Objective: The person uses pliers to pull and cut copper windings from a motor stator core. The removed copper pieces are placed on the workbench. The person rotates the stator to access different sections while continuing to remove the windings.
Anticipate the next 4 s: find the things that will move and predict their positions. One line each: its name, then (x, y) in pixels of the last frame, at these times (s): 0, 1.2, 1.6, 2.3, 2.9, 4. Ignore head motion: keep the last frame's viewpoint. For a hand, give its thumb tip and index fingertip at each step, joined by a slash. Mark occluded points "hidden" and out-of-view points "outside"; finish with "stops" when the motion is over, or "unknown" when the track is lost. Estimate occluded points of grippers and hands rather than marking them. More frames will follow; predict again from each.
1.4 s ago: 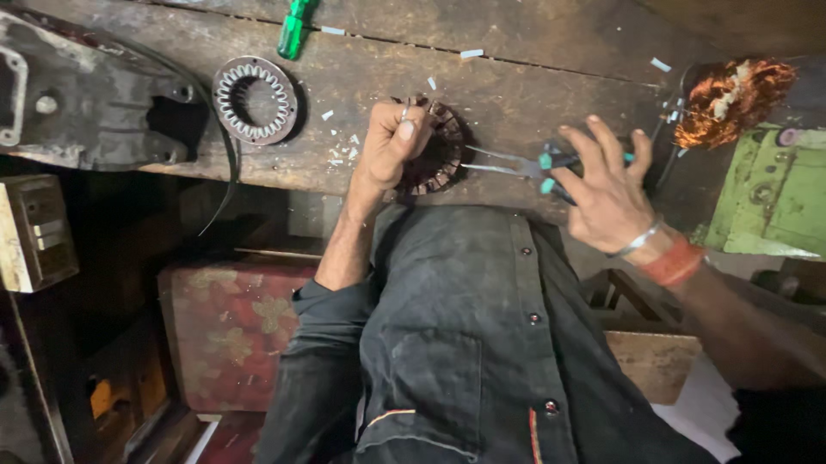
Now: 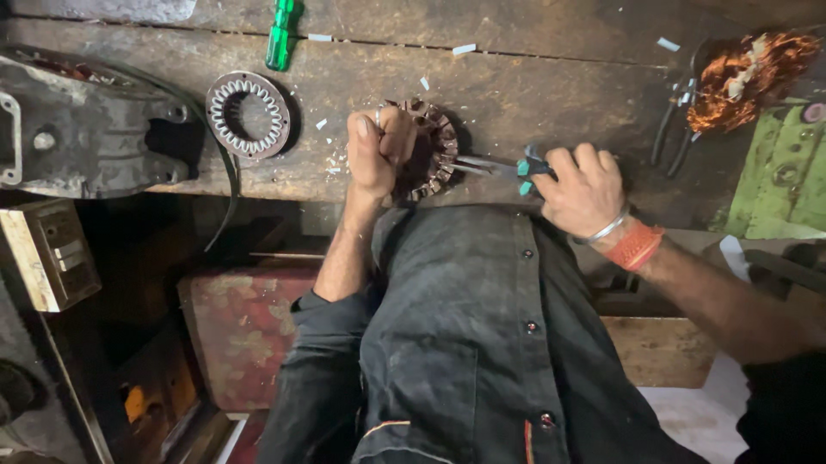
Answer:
long-nose pliers with teal and black handles: (523, 173) (532, 170) (528, 160) (522, 168) (528, 165) (536, 159)
left hand: (359, 128)/(381, 156) (346, 127)/(376, 159) (371, 123)/(386, 159) (367, 122)/(386, 156) (370, 148)/(377, 165) (374, 147)/(369, 167)
right hand: (547, 187)/(540, 182) (564, 203)/(549, 176) (561, 188)/(545, 162) (554, 200)/(544, 182) (561, 194)/(544, 165) (564, 192)/(549, 159)

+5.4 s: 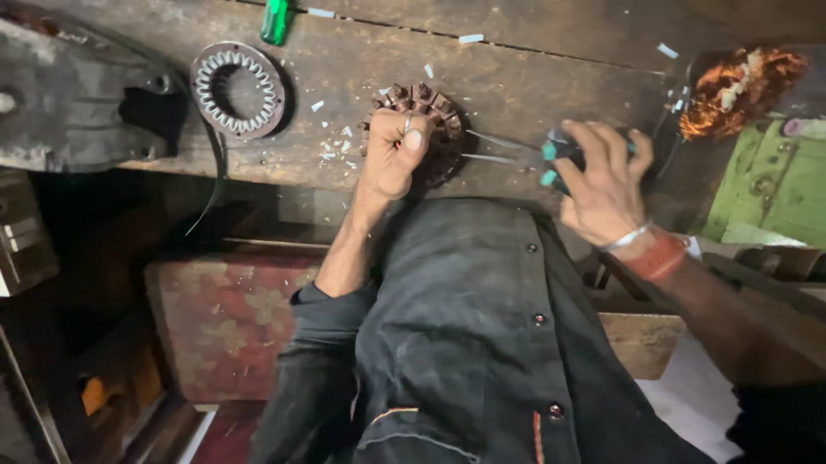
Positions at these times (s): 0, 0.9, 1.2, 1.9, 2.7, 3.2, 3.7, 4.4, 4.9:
long-nose pliers with teal and black handles: (542, 161) (524, 169) (558, 168) (620, 160) (542, 167) (537, 160) (501, 186) (465, 182) (505, 168)
slotted stator core with shaft and copper windings: (417, 135) (425, 137) (419, 134) (430, 99) (426, 84) (423, 90) (420, 91) (419, 84) (422, 99)
left hand: (420, 133)/(402, 152) (434, 127)/(411, 148) (476, 158)/(427, 145) (466, 149)/(410, 123) (430, 131)/(429, 109) (439, 138)/(431, 99) (441, 131)/(426, 114) (436, 111)/(431, 96) (437, 101)/(444, 108)
right hand: (571, 192)/(559, 165) (546, 199)/(539, 182) (580, 200)/(571, 171) (618, 231)/(587, 185) (632, 221)/(545, 208) (635, 202)/(548, 210) (529, 254)/(479, 231) (466, 248)/(432, 216) (556, 204)/(512, 199)

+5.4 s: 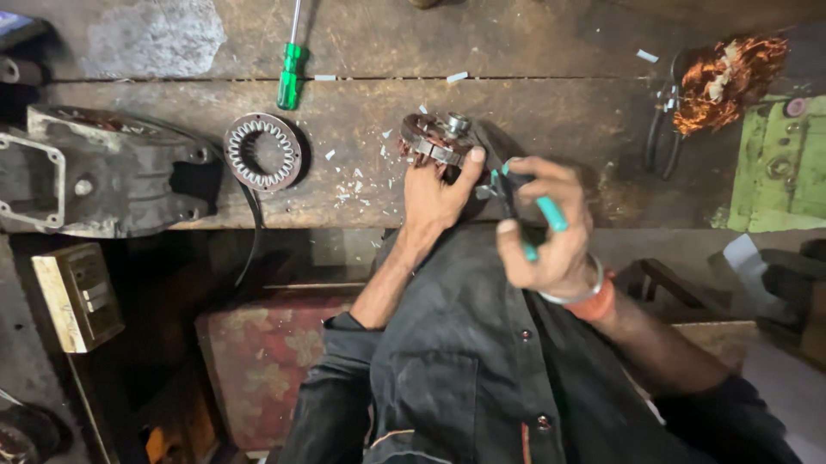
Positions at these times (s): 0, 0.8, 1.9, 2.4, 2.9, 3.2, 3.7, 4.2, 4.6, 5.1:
long-nose pliers with teal and black handles: (505, 188) (512, 139) (570, 62) (503, 158) (475, 174) (473, 203) (544, 62) (536, 153) (494, 162) (473, 193)
slotted stator core with shaft and copper windings: (440, 139) (447, 147) (427, 151) (430, 151) (425, 155) (427, 154) (426, 165) stops
curved copper winding piece: hidden hidden hidden hidden hidden hidden (475, 88) (466, 47) stops
left hand: (481, 152)/(466, 143) (454, 167)/(457, 148) (445, 181)/(453, 166) (446, 185)/(448, 159) (426, 161)/(446, 166) (440, 162)/(441, 152) (451, 194)/(439, 155) (454, 192)/(452, 169) (443, 179)/(449, 170) (443, 177)/(445, 166)
right hand: (507, 214)/(530, 181) (578, 103)/(588, 100) (611, 86)/outside (564, 213)/(617, 88) (493, 238)/(526, 178) (462, 243)/(467, 219) (599, 62)/outside (621, 203)/(689, 77) (566, 212)/(596, 115) (496, 272)/(522, 215)

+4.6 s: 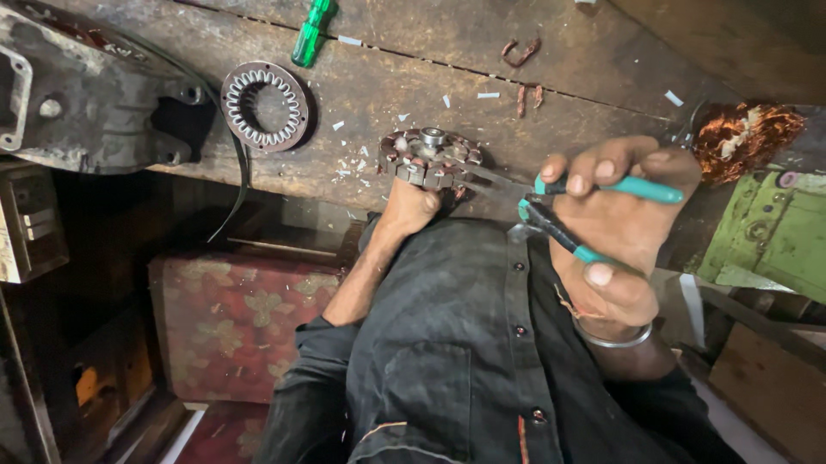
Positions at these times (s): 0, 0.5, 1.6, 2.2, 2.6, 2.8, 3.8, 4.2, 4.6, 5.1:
long-nose pliers with teal and black handles: (534, 197) (502, 223) (487, 210) (690, 82) (624, 87) (596, 175) (493, 227) (512, 227) (515, 254) (545, 250)
slotted stator core with shaft and copper windings: (430, 157) (430, 154) (429, 155) (443, 167) (432, 157) (434, 162) (442, 163) (441, 155) (451, 157) (458, 159)
U-shaped copper winding piece: hidden hidden hidden (590, 93) (529, 85) stops
left hand: (443, 176)/(452, 169) (447, 176)/(448, 164) (443, 167)/(447, 160) (436, 186)/(463, 189) (443, 201)/(461, 184) (457, 195)/(462, 177) (452, 174)/(467, 158) (445, 160)/(467, 159) (453, 159)/(468, 168) (459, 175)/(483, 185)
right hand: (599, 270)/(658, 180) (505, 309)/(555, 264) (492, 226)/(533, 203) (782, 55)/outside (646, 111)/(812, 31) (642, 229)/(815, 138) (485, 261)/(545, 224) (518, 260)/(586, 251) (519, 279)/(584, 275) (569, 313)/(661, 289)

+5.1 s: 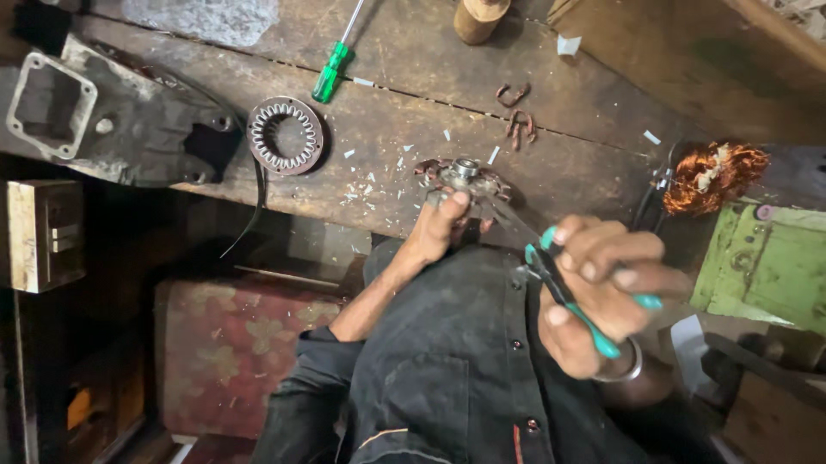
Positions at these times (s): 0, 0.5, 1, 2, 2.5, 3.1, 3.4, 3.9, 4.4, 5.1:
long-nose pliers with teal and black handles: (539, 247) (574, 261) (538, 253) (550, 211) (641, 154) (586, 214) (569, 206) (558, 201) (554, 199) (539, 246)
slotted stator core with shaft and copper windings: (462, 183) (474, 184) (473, 189) (476, 193) (443, 180) (454, 187) (455, 193) (459, 192) (460, 185) (467, 187)
bent copper winding piece: hidden hidden hidden hidden (567, 162) (541, 145) stops
left hand: (463, 196)/(485, 208) (465, 190)/(490, 224) (470, 197)/(483, 214) (484, 197)/(498, 201) (438, 181)/(466, 206) (468, 215)/(469, 217) (470, 233)/(477, 219) (481, 234)/(483, 216) (472, 208)/(481, 208) (468, 193)/(480, 201)
right hand: (562, 304)/(641, 278) (600, 328)/(697, 305) (539, 317)/(613, 299) (567, 207)/(613, 185) (714, 147)/(754, 113) (632, 253)/(732, 188) (604, 243)/(742, 168) (568, 228)/(672, 165) (543, 236)/(659, 190) (535, 277)/(602, 278)

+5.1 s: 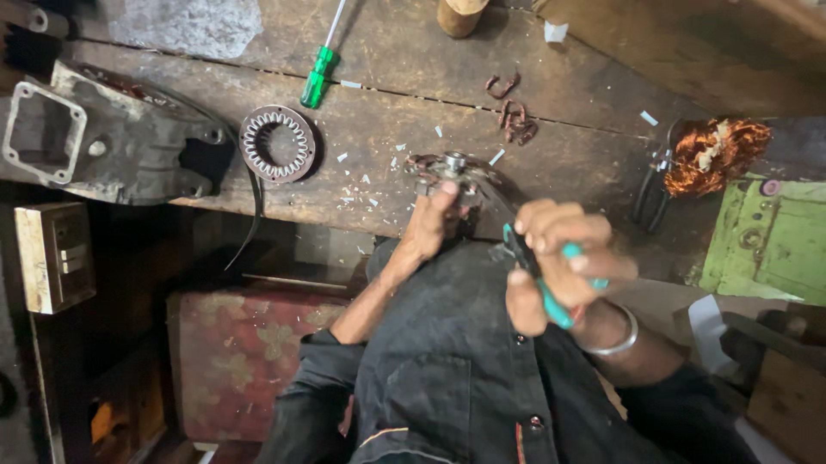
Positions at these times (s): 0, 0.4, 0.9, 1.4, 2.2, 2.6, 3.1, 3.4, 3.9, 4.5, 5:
long-nose pliers with teal and black handles: (516, 237) (545, 190) (610, 154) (594, 112) (558, 189) (493, 255) (508, 200) (501, 236) (548, 185) (588, 114) (555, 172)
slotted stator core with shaft and copper windings: (452, 178) (453, 181) (462, 190) (454, 184) (453, 185) (449, 180) (456, 175) (458, 186) (466, 193) (451, 184) (457, 179)
hooked copper winding piece: hidden hidden (537, 138) (534, 116) (529, 89) stops
small copper winding piece: hidden hidden hidden hidden hidden hidden hidden hidden (501, 209) (510, 123) (510, 123)
left hand: (452, 184)/(467, 191) (465, 197)/(477, 191) (460, 194)/(484, 196) (440, 182)/(472, 211) (475, 221)/(476, 211) (467, 191)/(475, 206) (459, 176)/(476, 200) (459, 177)/(477, 201) (486, 216)/(487, 210) (445, 172)/(465, 205) (439, 178)/(462, 212)
right hand: (516, 270)/(581, 268) (577, 186)/(627, 146) (633, 146)/(719, 112) (613, 125)/(716, 60) (590, 226)/(724, 127) (482, 281)/(525, 262) (506, 218)/(544, 172) (504, 257)/(549, 245) (600, 155)/(646, 106) (622, 114)/(736, 44) (591, 192)/(722, 120)

